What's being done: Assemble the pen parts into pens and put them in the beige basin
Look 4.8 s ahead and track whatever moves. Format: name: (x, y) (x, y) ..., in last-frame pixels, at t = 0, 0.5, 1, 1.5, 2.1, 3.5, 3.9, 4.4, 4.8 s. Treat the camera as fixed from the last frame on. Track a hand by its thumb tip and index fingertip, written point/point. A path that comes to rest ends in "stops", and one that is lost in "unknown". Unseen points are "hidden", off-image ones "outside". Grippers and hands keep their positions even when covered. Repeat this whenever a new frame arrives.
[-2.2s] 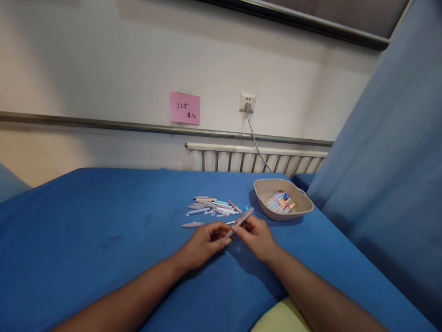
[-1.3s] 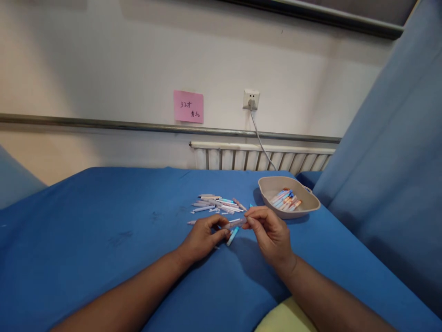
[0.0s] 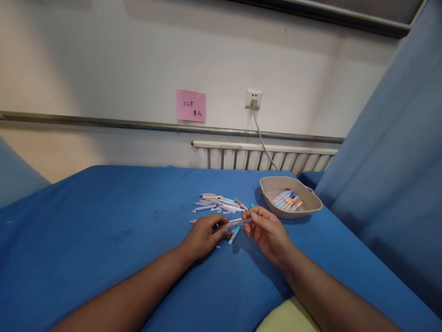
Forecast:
right hand: (253, 213)/(249, 218) (259, 205)/(257, 209) (259, 205)/(256, 209) (255, 209)/(255, 210) (257, 207)/(257, 209) (263, 204)/(262, 204) (260, 205)/(259, 206) (253, 210)/(255, 211) (249, 214)/(246, 213)

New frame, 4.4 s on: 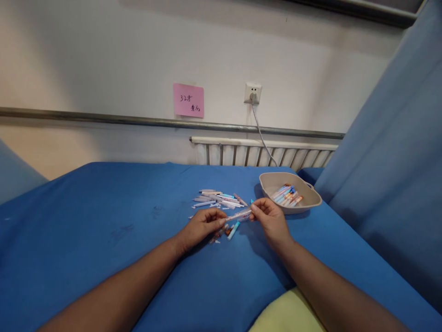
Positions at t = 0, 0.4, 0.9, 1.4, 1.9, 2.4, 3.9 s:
translucent pale pen: (239, 215) (237, 216) (230, 212) (230, 217) (225, 213) (222, 215) (230, 219)
brown pen end cap: (228, 231) (228, 231) hidden hidden hidden hidden (245, 213)
turquoise pen barrel: (233, 231) (233, 231) (233, 236) (237, 237) (238, 238) (241, 238) (241, 231)
left hand: (228, 221)/(227, 224) (229, 222)/(231, 224) (225, 221)/(226, 216) (226, 225)/(224, 220) (223, 222)/(220, 216) (222, 224)/(219, 218) (226, 228)/(224, 223)
right hand: (252, 206)/(253, 207) (248, 209)/(245, 209) (235, 244)/(228, 238) (234, 241)/(233, 239) (239, 230)/(236, 229) (242, 226)/(239, 226) (247, 218)/(244, 213)

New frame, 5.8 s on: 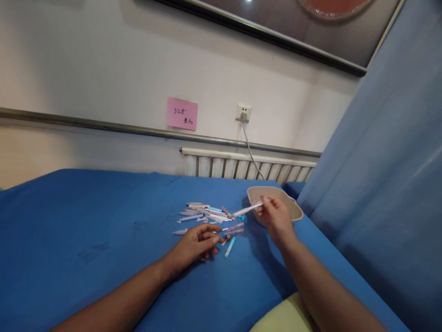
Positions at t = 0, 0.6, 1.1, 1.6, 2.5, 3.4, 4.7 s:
translucent pale pen: (249, 209) (276, 210) (273, 210) hidden hidden hidden hidden
lavender pen grip section: (180, 232) (180, 232) (180, 232) (186, 233) (185, 233) (188, 228) (191, 235)
thin white pen refill: (218, 233) (218, 233) (218, 233) (218, 233) (211, 240) (211, 224) (212, 231)
left hand: (221, 238)/(221, 231) (206, 229)/(206, 227) (182, 245)/(183, 242) (182, 234)/(183, 231) (183, 239)/(189, 233) (193, 231)/(195, 228) (197, 238)/(201, 233)
right hand: (262, 197)/(260, 197) (275, 199)/(277, 199) (277, 201)/(279, 200) (249, 214)/(246, 211) (221, 240)/(215, 233) (218, 232)/(213, 234) (222, 227)/(220, 232)

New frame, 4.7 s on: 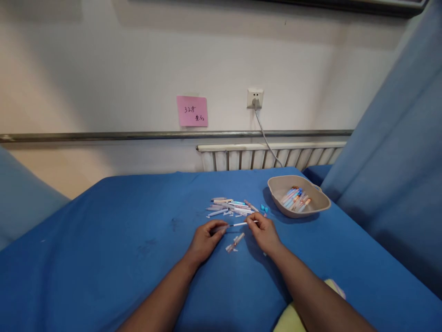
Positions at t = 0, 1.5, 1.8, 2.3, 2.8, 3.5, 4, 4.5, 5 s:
lavender pen grip section: (222, 229) (218, 232) (219, 235) (219, 229) (220, 231) (223, 236) (223, 237) (225, 239) (226, 239)
thin white pen refill: (240, 224) (221, 217) (222, 216) (229, 221) (232, 224) hidden hidden hidden hidden
clear peach pen barrel: (235, 243) (234, 245) (236, 246) (246, 218) (248, 220) (243, 230) (243, 232) (239, 237) (243, 239)
left hand: (226, 230)/(229, 225) (222, 222)/(224, 219) (223, 223)/(224, 220) (228, 230)/(225, 226) (229, 230)/(228, 228) (232, 237)/(234, 233) (232, 238)/(235, 236) (234, 241)/(233, 240) (236, 243)/(233, 241)
right hand: (248, 220)/(246, 224) (242, 245)/(236, 239) (243, 247)/(239, 244) (250, 220)/(249, 221) (254, 217)/(254, 222) (245, 230)/(243, 233) (243, 233)/(245, 236) (240, 237)/(242, 240) (239, 240)/(241, 237)

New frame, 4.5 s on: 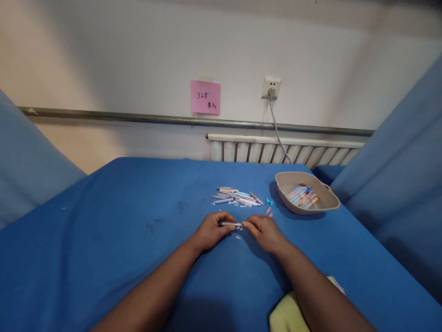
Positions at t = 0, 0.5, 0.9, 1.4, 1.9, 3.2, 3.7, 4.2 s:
lavender pen grip section: (229, 224) (230, 225) (231, 225) (230, 223) (235, 221) (231, 218) (283, 183) (291, 194)
clear peach pen barrel: (242, 224) (246, 226) (246, 226) (246, 225) (243, 222) (242, 223) (295, 182) hidden
left hand: (237, 227)/(236, 226) (239, 229)/(236, 227) (239, 228)/(236, 227) (239, 227)/(235, 225) (235, 218)/(231, 223) (237, 219)/(232, 218) (232, 214)/(231, 212) (229, 210)/(227, 209)
right hand: (243, 224)/(244, 228) (241, 227)/(244, 225) (241, 227)/(242, 227) (241, 228)/(242, 223) (244, 222)/(245, 226) (238, 225)/(239, 227) (293, 184)/(290, 182) (302, 193)/(297, 192)

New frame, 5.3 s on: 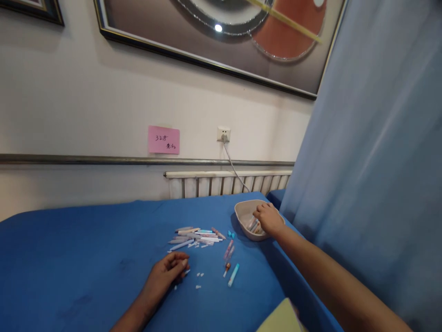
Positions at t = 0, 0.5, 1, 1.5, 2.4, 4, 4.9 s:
bunch of pen parts: (197, 237) (197, 237) (197, 237) (202, 240) (195, 259) (202, 260) (202, 260)
gray pen grip section: hidden hidden hidden hidden hidden (182, 239) (196, 263)
left hand: (190, 260)/(188, 259) (188, 262)/(187, 260) (175, 257)/(179, 249) (199, 242)/(199, 233) (189, 251)/(189, 239) (170, 256)/(171, 247) (192, 271)/(197, 267)
right hand: (257, 217)/(256, 217) (257, 219)/(253, 218) (231, 247)/(228, 245) (209, 247)/(208, 235) (204, 254)/(203, 247) (238, 254)/(235, 255) (236, 258)/(233, 258)

